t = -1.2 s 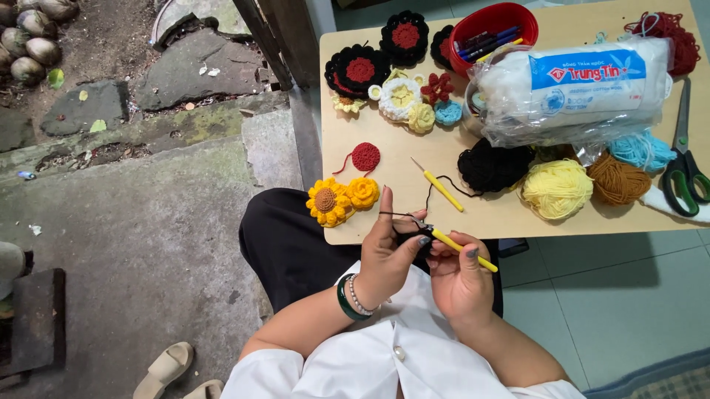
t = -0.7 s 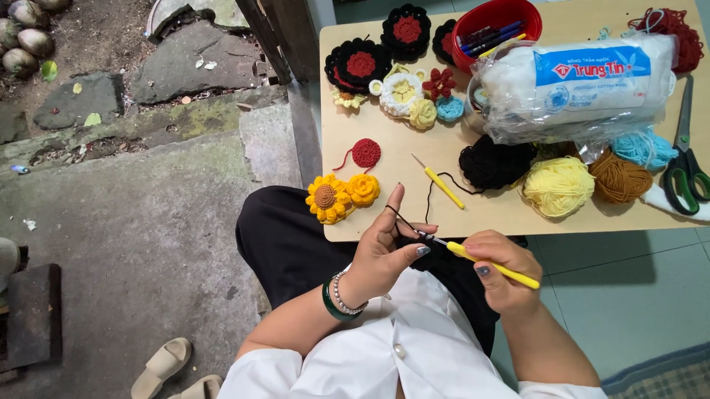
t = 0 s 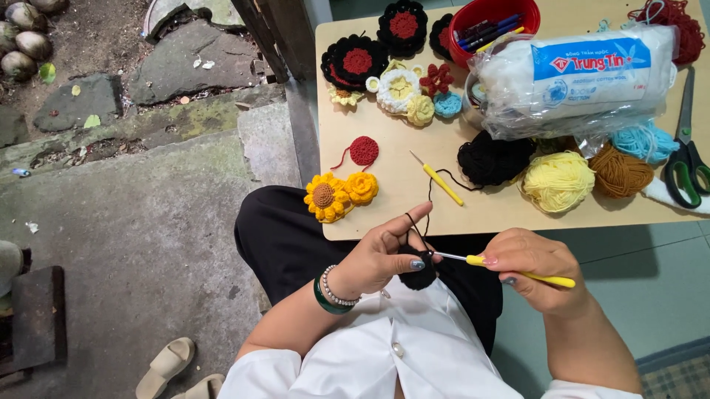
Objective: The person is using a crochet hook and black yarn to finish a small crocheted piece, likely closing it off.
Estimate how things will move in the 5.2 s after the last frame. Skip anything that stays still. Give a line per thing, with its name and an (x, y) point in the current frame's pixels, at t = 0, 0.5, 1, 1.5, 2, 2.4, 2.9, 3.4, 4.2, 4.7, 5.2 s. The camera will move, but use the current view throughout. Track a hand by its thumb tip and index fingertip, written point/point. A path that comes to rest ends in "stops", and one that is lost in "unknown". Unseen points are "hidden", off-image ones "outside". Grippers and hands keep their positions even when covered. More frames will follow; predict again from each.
yellow-handled crochet hook: (508, 269) (508, 263) (456, 271) (465, 247) (476, 245) (466, 244) (467, 245) (474, 246) (477, 226) (466, 229) (458, 231)
small black crocheted piece: (417, 272) (418, 281) (412, 255) (429, 265) (429, 262) (424, 254) (422, 249) (425, 246) (436, 252) (430, 249) (419, 249)
left hand: (422, 263)/(428, 206) (426, 279)/(438, 222) (431, 264)/(419, 197) (425, 272)/(428, 205) (423, 278)/(420, 201) (417, 263)/(400, 185) (400, 239)/(391, 183) (370, 232)/(368, 191) (414, 248)/(403, 272) (421, 267)/(419, 211) (412, 254)/(418, 203)
right hand: (505, 276)/(490, 267) (510, 262)/(492, 264) (462, 269)/(442, 263) (464, 238)/(450, 249) (468, 243)/(456, 250) (451, 241)/(441, 244) (453, 241)/(442, 245) (458, 240)/(449, 246) (454, 231)/(449, 238) (453, 226)/(445, 230) (450, 225)/(440, 231)

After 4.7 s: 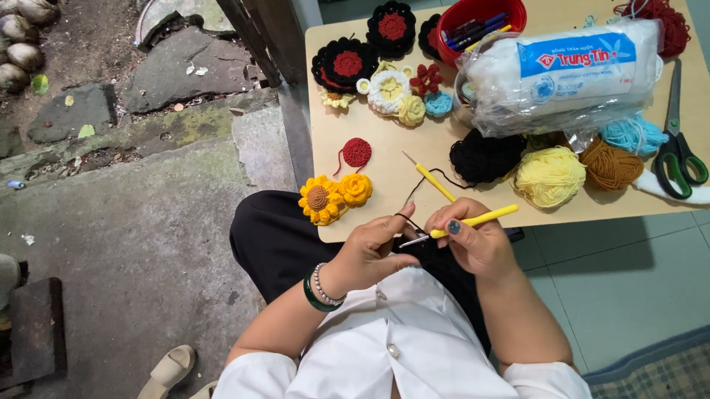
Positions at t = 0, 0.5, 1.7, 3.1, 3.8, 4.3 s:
yellow-handled crochet hook: (460, 225) (453, 228) (473, 244) (467, 274) (484, 270) (475, 246)
small black crocheted piece: (425, 246) (414, 247) (412, 251) (406, 249) (415, 253) (412, 261)
left hand: (417, 265)/(413, 209) (408, 252)/(412, 201) (391, 249)/(418, 220) (394, 252)/(418, 210) (411, 262)/(426, 207) (403, 267)/(426, 213)
right hand: (448, 223)/(440, 227) (444, 222)/(435, 228) (458, 241)/(452, 243) (440, 262)/(436, 255) (473, 261)/(465, 258) (468, 243)/(461, 245)

